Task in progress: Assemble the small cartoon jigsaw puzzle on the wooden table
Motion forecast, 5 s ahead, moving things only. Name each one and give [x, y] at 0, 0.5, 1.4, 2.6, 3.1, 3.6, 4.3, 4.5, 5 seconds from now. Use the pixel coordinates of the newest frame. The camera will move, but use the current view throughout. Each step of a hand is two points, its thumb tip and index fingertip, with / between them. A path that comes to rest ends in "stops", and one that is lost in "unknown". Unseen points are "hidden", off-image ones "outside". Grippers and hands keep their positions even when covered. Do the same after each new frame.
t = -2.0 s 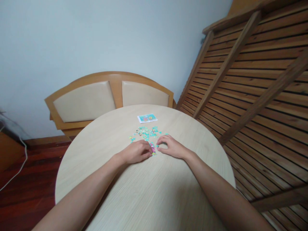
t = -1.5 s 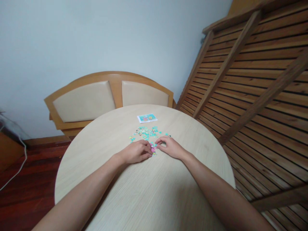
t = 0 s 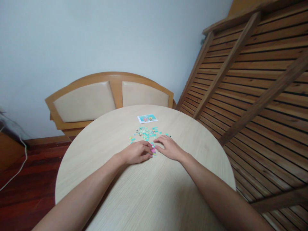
small pink and turquoise jigsaw piece: hidden hidden hidden [157, 133] [158, 135] [160, 146] [160, 148] [160, 148] [159, 150]
right hand: [155, 146]/[153, 143] [155, 141]/[154, 137] [161, 140]/[158, 136] [158, 140]/[155, 138] [160, 138]/[156, 135] [162, 146]/[158, 147] [162, 150]/[160, 148] [161, 150]/[160, 148] [160, 153]/[159, 151]

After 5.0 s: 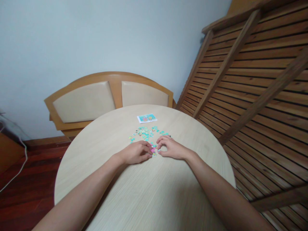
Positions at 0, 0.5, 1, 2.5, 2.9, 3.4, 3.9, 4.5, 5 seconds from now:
left hand: [151, 157]/[153, 156] [152, 157]/[153, 157] [151, 157]/[153, 156] [151, 155]/[152, 157] [138, 141]/[140, 137] [134, 136]/[132, 133] [142, 141]/[143, 137] [139, 139]/[139, 140] [134, 136]/[133, 138]
right hand: [159, 153]/[158, 151] [156, 153]/[156, 150] [156, 152]/[156, 152] [157, 152]/[155, 153] [158, 149]/[155, 150] [165, 143]/[166, 133] [164, 144]/[165, 135] [169, 139]/[166, 135] [168, 138]/[167, 137]

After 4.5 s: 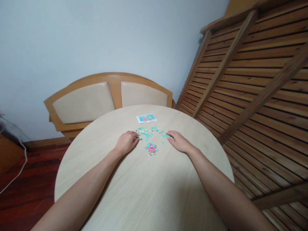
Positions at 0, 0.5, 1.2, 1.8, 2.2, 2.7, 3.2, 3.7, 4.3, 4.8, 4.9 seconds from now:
left hand: [139, 139]/[139, 140] [134, 136]/[133, 138] [132, 137]/[132, 136] [135, 138]/[134, 133] [139, 138]/[140, 134] [141, 140]/[143, 138] [140, 140]/[143, 140] [140, 140]/[142, 139] [150, 150]/[153, 144] [151, 155]/[154, 149] [149, 151]/[152, 147]
right hand: [168, 138]/[165, 134] [167, 138]/[167, 137] [168, 140]/[165, 137] [168, 140]/[165, 137] [167, 140]/[165, 137] [167, 140]/[165, 137] [168, 139]/[164, 137] [168, 142]/[166, 140] [171, 140]/[168, 136] [172, 139]/[176, 140] [171, 139]/[177, 142]

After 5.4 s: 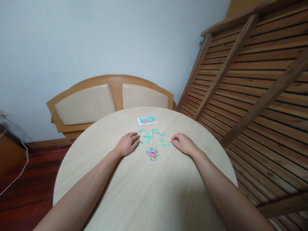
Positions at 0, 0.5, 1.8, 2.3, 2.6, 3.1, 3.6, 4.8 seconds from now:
joined jigsaw section with pink cartoon figure: [153, 154] [153, 154] [153, 154] [150, 160] stops
left hand: [139, 141]/[140, 138] [140, 134]/[142, 130] [150, 144]/[150, 145] [152, 146]/[152, 145] [144, 142]/[145, 140] [133, 136]/[134, 136] [135, 138]/[135, 138] [135, 137]/[135, 138]
right hand: [172, 141]/[172, 142] [171, 141]/[171, 141] [164, 143]/[163, 141] [152, 160]/[151, 146] [153, 158]/[152, 147] [154, 159]/[151, 149] [153, 159]/[151, 149] [153, 163]/[150, 148]

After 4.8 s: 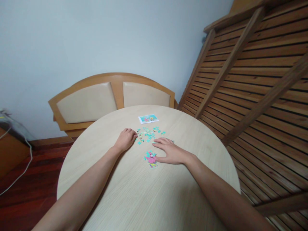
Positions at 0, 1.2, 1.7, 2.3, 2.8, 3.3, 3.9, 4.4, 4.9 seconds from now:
small pale turquoise jigsaw piece: [137, 135] [155, 145] [155, 146] [155, 147] [155, 147] [156, 147] [156, 147] [155, 149] [154, 149]
left hand: [137, 135]/[136, 136] [154, 147]/[154, 147] [152, 147]/[154, 144] [145, 150]/[154, 147] [145, 150]/[154, 147] [144, 151]/[155, 148] [145, 152]/[155, 152] [149, 154]/[150, 152] [149, 154]/[150, 152]
right hand: [155, 161]/[151, 146] [155, 148]/[154, 144] [156, 148]/[154, 146] [156, 150]/[155, 149] stops

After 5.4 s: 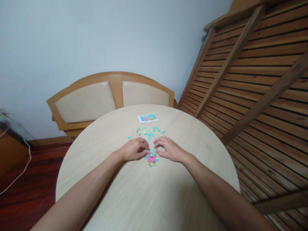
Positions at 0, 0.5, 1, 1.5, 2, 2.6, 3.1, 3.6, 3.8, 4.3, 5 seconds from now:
right hand: [156, 152]/[155, 150] [155, 151]/[155, 150] [155, 151]/[154, 151] [155, 152]/[154, 152] [156, 147]/[154, 145] [155, 147]/[154, 147] [154, 147]/[153, 148] [155, 145]/[153, 146] [156, 145]/[154, 147] [156, 146]/[154, 148] [155, 149]/[155, 149]

